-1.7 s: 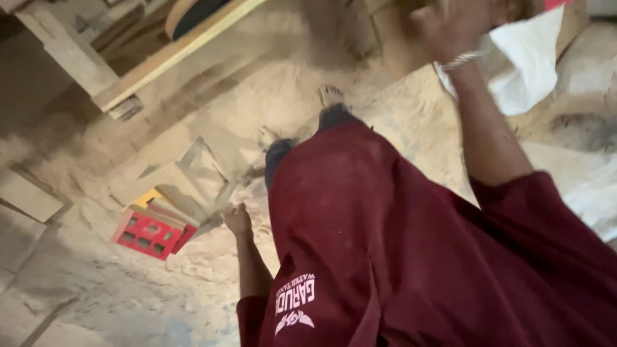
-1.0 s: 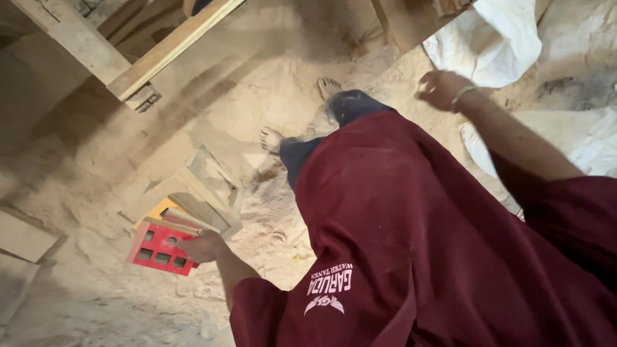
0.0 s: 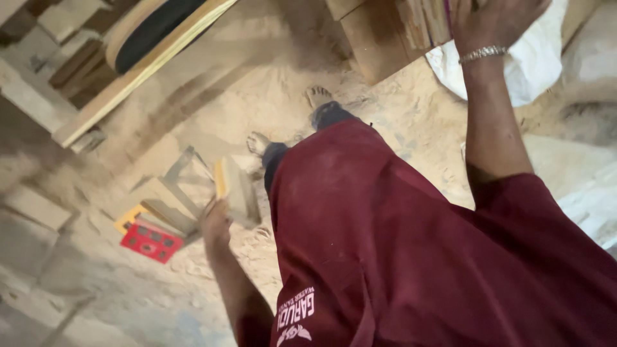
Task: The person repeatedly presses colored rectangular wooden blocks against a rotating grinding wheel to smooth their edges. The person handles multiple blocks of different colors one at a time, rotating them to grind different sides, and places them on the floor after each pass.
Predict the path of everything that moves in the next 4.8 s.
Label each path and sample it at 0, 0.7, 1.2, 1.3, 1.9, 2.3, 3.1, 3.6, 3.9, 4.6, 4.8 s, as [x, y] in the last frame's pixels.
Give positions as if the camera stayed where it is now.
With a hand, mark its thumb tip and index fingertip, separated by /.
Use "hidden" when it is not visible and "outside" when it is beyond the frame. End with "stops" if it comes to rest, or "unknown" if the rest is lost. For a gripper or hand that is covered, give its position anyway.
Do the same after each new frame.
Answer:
red wooden block with cut-out holes: [234, 191] [267, 105] [225, 77] [211, 60] [215, 30] outside [262, 110] [195, 42] [187, 54] [185, 28] [193, 12]
left hand: [222, 200]/[225, 196] [277, 149]/[249, 122] [213, 83]/[228, 80] [196, 68]/[216, 68] [203, 43]/[216, 42] [245, 14]/[256, 20] [247, 105]/[254, 96] [178, 61]/[195, 60] [168, 69]/[186, 72] [175, 49]/[196, 55] [181, 35]/[200, 45]

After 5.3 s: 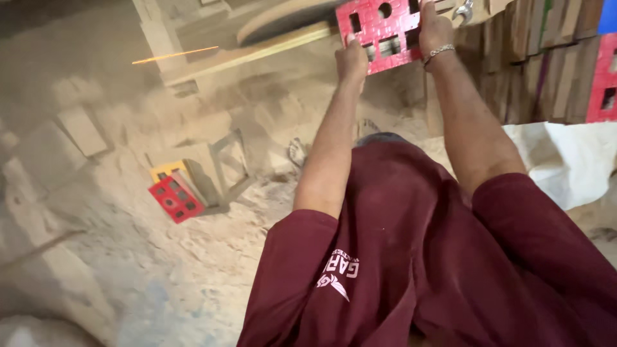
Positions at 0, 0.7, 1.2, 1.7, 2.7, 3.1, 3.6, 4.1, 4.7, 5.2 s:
red wooden block with cut-out holes: [385, 32] [401, 104] [349, 69] [320, 68] [375, 54] [373, 121] [330, 52] [323, 45] [350, 34] [375, 35]
left hand: [355, 35]/[361, 48] [378, 139]/[357, 99] [323, 79]/[328, 74] [297, 75]/[306, 78] [355, 46]/[359, 57] [346, 124]/[344, 111] [298, 60]/[307, 63] [289, 54]/[296, 61] [318, 34]/[323, 50] [344, 40]/[345, 43]
right hand: [433, 1]/[425, 25] [416, 110]/[437, 81] [380, 55]/[370, 64] [348, 47]/[354, 72] [409, 21]/[409, 37] [377, 97]/[392, 82] [368, 33]/[357, 51] [363, 20]/[358, 45] [393, 1]/[387, 28] unknown

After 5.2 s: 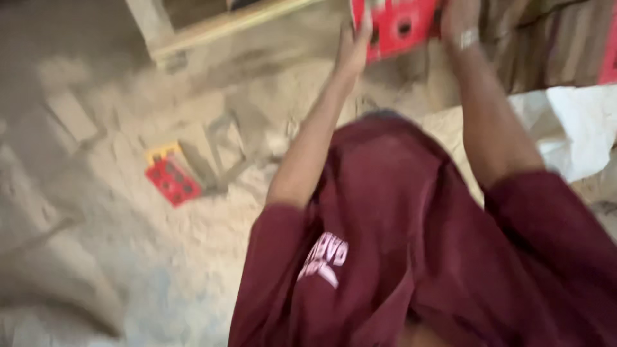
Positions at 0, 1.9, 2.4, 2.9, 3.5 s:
red wooden block with cut-out holes: [398, 21] outside hidden hidden hidden
red wooden block with cut-out holes: [173, 181] [173, 181] [196, 151] [199, 182] [342, 200]
left hand: [366, 28]/[366, 30] [307, 162]/[307, 160] [247, 149]/[223, 147] [242, 161]/[233, 172] [355, 137]/[366, 141]

